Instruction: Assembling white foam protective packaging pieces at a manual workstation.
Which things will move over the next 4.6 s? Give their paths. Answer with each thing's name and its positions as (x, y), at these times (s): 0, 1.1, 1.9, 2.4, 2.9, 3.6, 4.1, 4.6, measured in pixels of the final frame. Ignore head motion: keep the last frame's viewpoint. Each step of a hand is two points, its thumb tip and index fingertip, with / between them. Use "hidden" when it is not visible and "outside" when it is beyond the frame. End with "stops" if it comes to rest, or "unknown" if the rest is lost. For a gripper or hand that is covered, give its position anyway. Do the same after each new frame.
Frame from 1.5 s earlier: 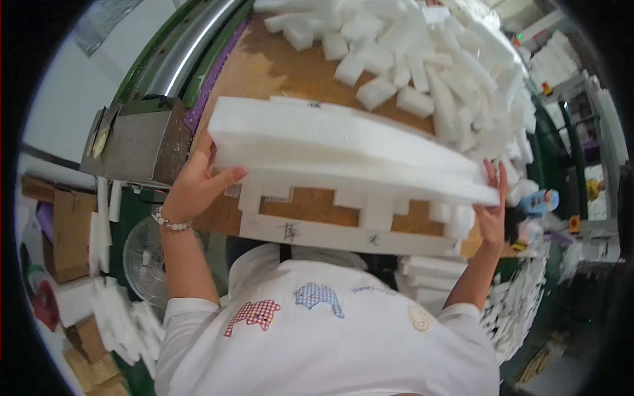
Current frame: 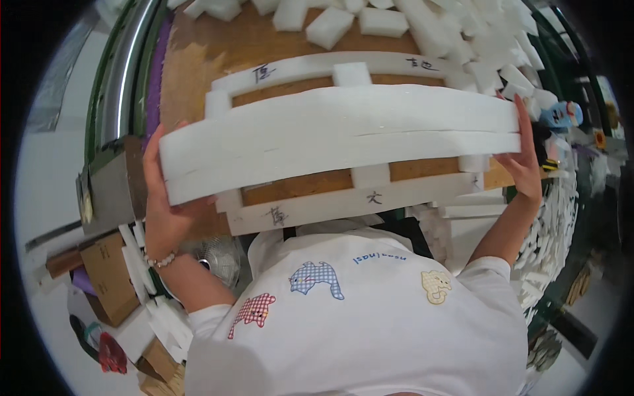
long white foam strip: (347, 110) (353, 41) (126, 22) (89, 127) (98, 117) (188, 8) (89, 122) (90, 138)
left hand: (217, 192)/(166, 125) (175, 127)/(134, 75) (70, 111)/(63, 92) unknown
right hand: (497, 152)/(514, 99) (536, 108)/(551, 62) outside (83, 117)/(97, 83) (122, 92)/(130, 59) outside (85, 92)/(104, 62) (96, 117)/(110, 84)

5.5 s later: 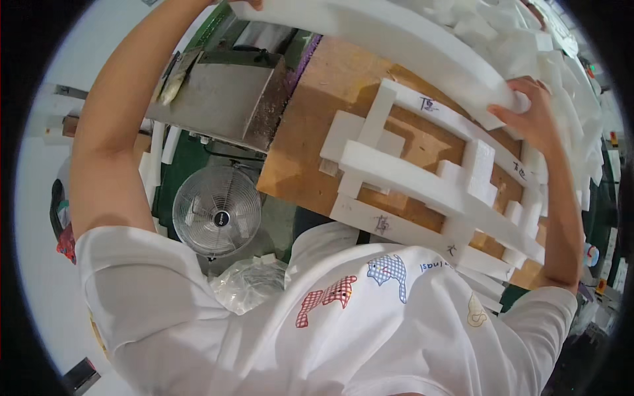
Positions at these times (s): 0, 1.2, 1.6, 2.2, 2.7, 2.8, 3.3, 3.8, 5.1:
long white foam strip: (398, 40) (474, 123) (484, 130) (492, 144) (504, 150) (505, 149) (503, 150) (477, 137) (478, 142)
left hand: (255, 9)/outside (340, 121)/(357, 81) (366, 116)/(387, 78) (473, 156)/(482, 131) (480, 150)/(483, 134) (480, 150)/(483, 133) (434, 79)/(446, 58) (343, 45)/(335, 56) (365, 51)/(356, 54)
right hand: (498, 108)/(509, 85) (563, 217)/(573, 194) (562, 219)/(569, 196) (550, 198)/(556, 177) (542, 204)/(541, 172) (541, 205)/(540, 173) (539, 207)/(534, 175) (541, 207)/(533, 187) (551, 176)/(542, 182)

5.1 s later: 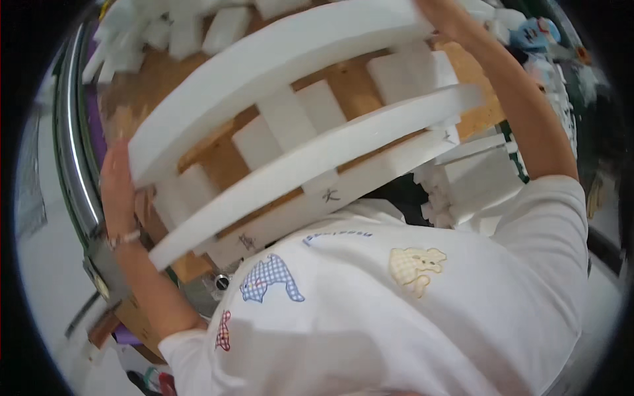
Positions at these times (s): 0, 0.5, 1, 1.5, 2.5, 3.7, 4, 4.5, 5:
long white foam strip: (309, 161) (309, 161) (309, 161) (309, 161) (309, 161) (324, 123) (134, 149) (69, 182) (75, 192)
left hand: (123, 142)/(132, 137) (192, 84)/(190, 84) (142, 127)/(143, 116) (228, 64)/(222, 59) (213, 81)/(211, 65) (194, 262)/(151, 226) (105, 233)/(79, 212) (72, 189)/(63, 175) (74, 251)/(65, 242)
right hand: outside/(413, 7) (286, 35)/(292, 27) outside (243, 59)/(264, 52) (244, 26)/(254, 20) (471, 120)/(472, 60) (505, 3)/outside outside (93, 113)/(80, 97)

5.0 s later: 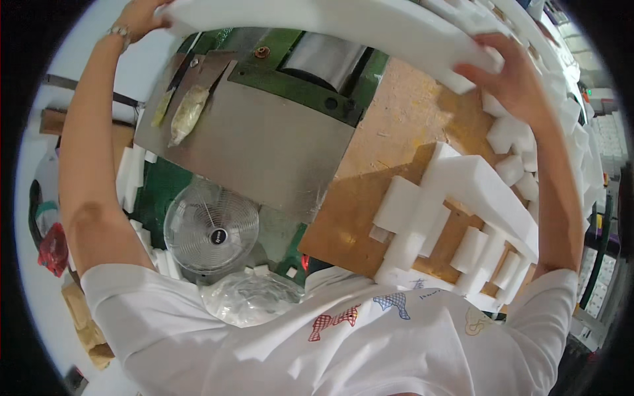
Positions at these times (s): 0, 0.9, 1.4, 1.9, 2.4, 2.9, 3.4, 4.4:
long white foam strip: (332, 15) (252, 5) (442, 51) (346, 3) (265, 4) (481, 87) hidden (490, 287)
left hand: (161, 27)/(169, 7) (118, 40)/(128, 17) (227, 15)/outside outside (117, 45)/(127, 19) (245, 12)/outside unknown
right hand: (466, 65)/(475, 38) (379, 34)/(391, 18) (538, 138)/(545, 113) (474, 30)/(474, 15) (408, 40)/(414, 22) (541, 152)/(552, 128) unknown

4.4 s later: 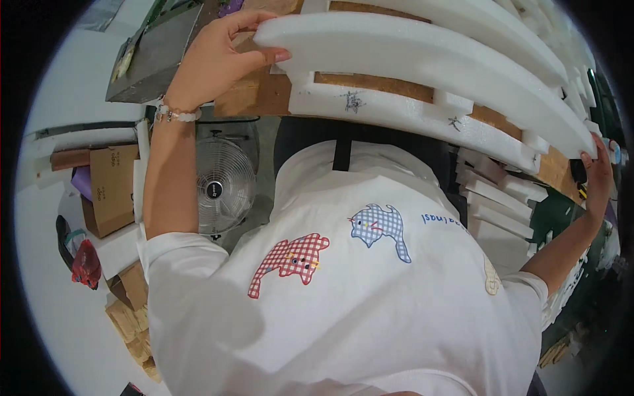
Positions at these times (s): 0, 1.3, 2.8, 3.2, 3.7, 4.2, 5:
long white foam strip: (456, 61) (473, 82) (346, 44) (462, 78) (457, 81) (450, 69) (482, 95)
left hand: (280, 59)/(285, 26) (263, 54)/(268, 29) (328, 72)/(307, 72) (333, 4)/(324, 7) (274, 9)/(271, 25) (270, 16)/(263, 33) (380, 67)/(396, 35)
right hand: (583, 152)/(589, 133) (557, 147)/(565, 127) (327, 47)/(337, 20) (328, 76)/(334, 43) (580, 145)/(571, 132) (563, 115)/(554, 113) (422, 83)/(439, 64)

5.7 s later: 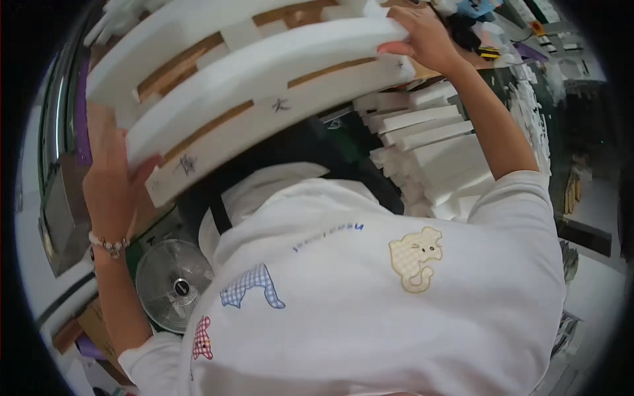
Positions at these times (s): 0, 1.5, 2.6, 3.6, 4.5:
long white foam strip: (263, 67) (240, 77) (264, 63) (261, 69) (258, 78)
left hand: (149, 154)/(128, 127) (152, 147)/(137, 122) (164, 142)/(146, 110) (157, 159)/(136, 129) (231, 114)/(197, 69)
right hand: (395, 42)/(397, 22) (263, 85)/(276, 40) (326, 56)/(335, 19) (376, 53)/(374, 18) (284, 42)/outside

